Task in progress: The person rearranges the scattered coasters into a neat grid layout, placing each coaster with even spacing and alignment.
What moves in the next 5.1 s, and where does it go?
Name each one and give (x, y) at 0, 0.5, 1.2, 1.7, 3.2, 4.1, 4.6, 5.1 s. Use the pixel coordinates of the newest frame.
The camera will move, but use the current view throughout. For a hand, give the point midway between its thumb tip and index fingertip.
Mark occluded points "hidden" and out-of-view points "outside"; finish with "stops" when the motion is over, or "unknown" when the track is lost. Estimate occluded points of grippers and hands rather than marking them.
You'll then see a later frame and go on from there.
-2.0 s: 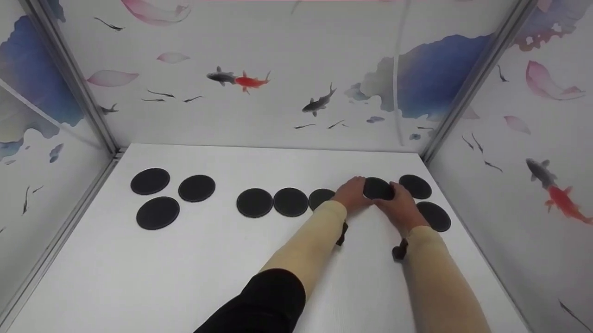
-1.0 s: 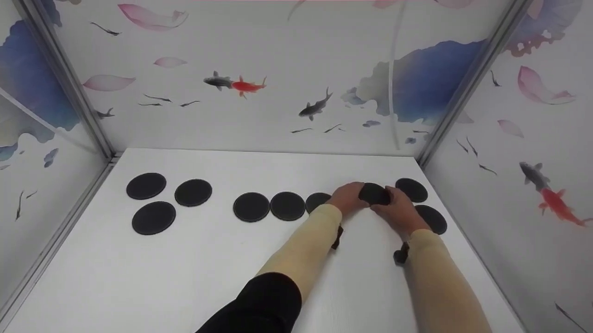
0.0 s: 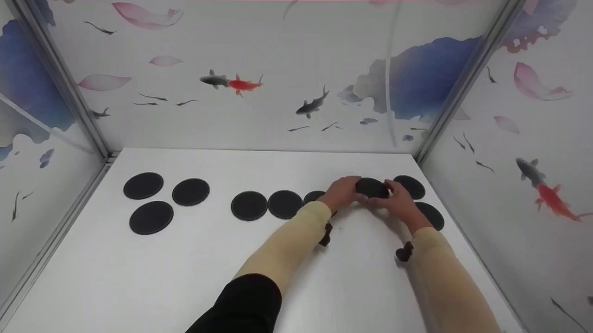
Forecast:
black round coaster: (372, 188) (360, 192) (343, 201) (328, 214) (326, 231) (329, 234) stops
left hand: (368, 189) (356, 194) (337, 203) (324, 216) (322, 239) (327, 241) stops
right hand: (382, 191) (371, 195) (353, 203) (340, 216) (334, 232) (337, 235) stops

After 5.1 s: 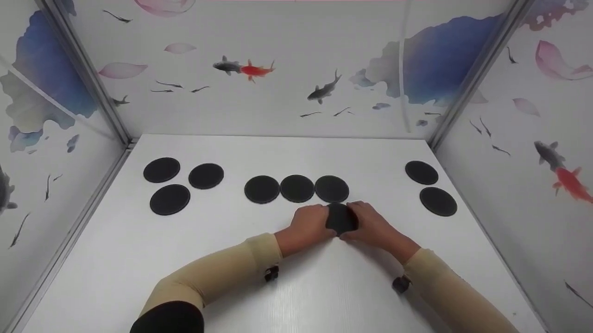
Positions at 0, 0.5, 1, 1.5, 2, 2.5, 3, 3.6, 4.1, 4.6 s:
black round coaster: (170, 200) (170, 200) (170, 200) (170, 200) (170, 200) (170, 199) (171, 199) (172, 198) (175, 198) (196, 188)
left hand: (336, 226) (336, 226) (326, 212) (290, 204) (238, 193) (186, 189) (184, 195) (184, 196) (186, 196) (207, 188)
right hand: (347, 221) (347, 222) (339, 209) (332, 208) stops

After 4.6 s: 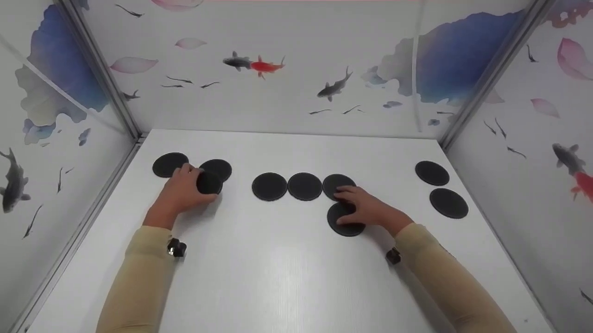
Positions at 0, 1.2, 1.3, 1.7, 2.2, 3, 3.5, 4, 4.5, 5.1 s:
black round coaster: (204, 184) (266, 198) (271, 200) (287, 206) (299, 212) (306, 215) stops
left hand: (215, 184) (276, 197) (281, 198) (297, 204) (310, 211) (317, 214) stops

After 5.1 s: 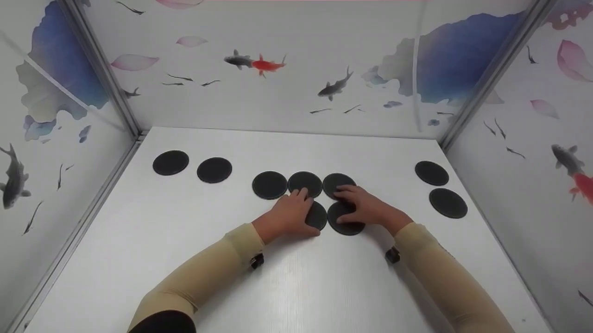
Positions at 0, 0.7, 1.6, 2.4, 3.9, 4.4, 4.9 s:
left hand: (320, 215) (303, 199) (239, 168) (230, 168) (226, 171) (228, 170) (233, 174)

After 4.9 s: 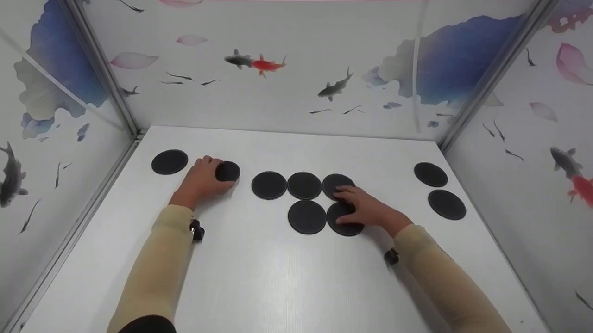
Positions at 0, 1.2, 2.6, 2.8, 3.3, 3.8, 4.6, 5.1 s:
black round coaster: (223, 172) (254, 194) (269, 213) stops
left hand: (233, 174) (264, 195) (280, 215) stops

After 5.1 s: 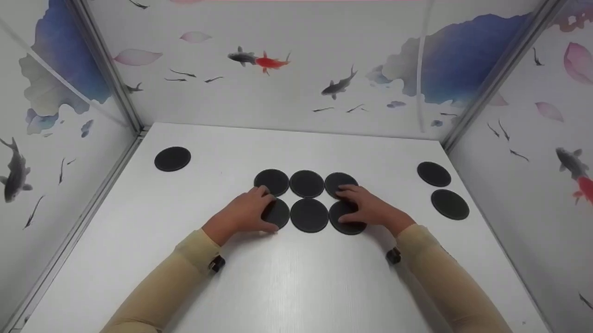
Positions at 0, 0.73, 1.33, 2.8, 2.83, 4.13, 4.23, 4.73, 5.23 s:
black round coaster: (172, 158) (172, 158) (173, 158) (174, 157) (173, 157) (195, 161) (199, 162) (215, 169) (226, 174)
left hand: (281, 214) (223, 166) (180, 159) (179, 160) (179, 160) (201, 163) (204, 164) (218, 172) (230, 177)

